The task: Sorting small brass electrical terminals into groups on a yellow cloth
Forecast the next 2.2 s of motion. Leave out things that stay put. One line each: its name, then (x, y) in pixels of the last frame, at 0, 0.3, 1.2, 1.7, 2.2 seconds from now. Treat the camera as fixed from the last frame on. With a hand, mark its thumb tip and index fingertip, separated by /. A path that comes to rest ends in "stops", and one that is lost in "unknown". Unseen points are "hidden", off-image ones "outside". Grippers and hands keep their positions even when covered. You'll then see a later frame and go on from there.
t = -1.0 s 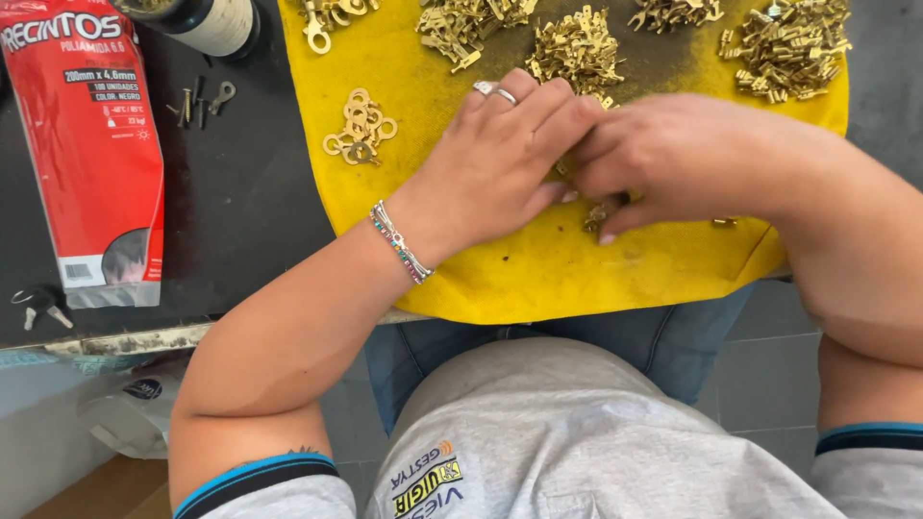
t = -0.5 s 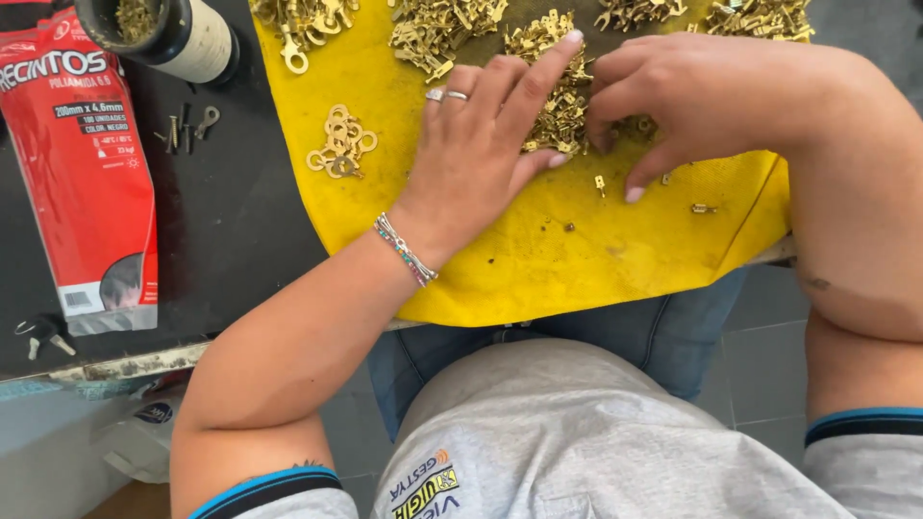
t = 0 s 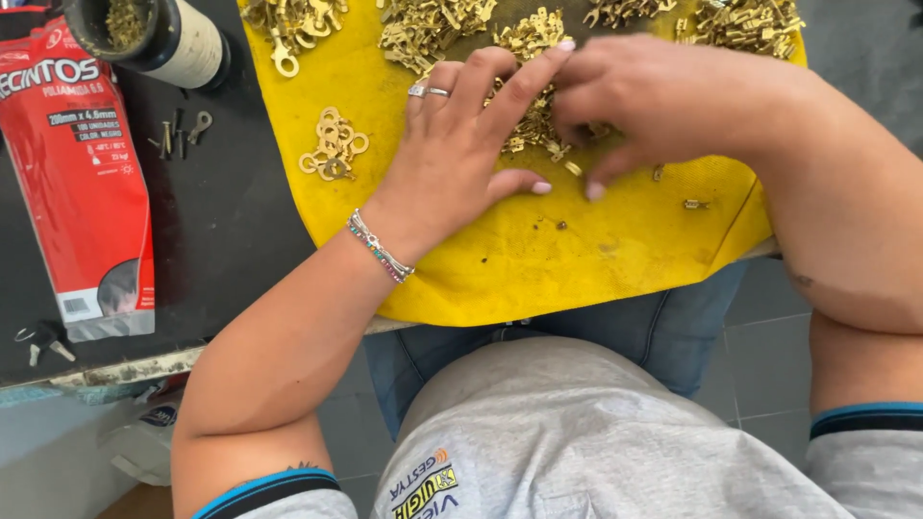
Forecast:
small brass crimp terminal: (695, 205) (695, 205) (695, 205) (693, 208) (691, 181)
small flat brass terminal: (573, 169) (595, 131) hidden hidden hidden
left hand: (545, 193)/(554, 56) (540, 183)/(559, 55) (531, 173)/(556, 55) (516, 122)/(532, 24) outside
right hand: (594, 202)/(577, 140) (670, 169)/(640, 95) unknown

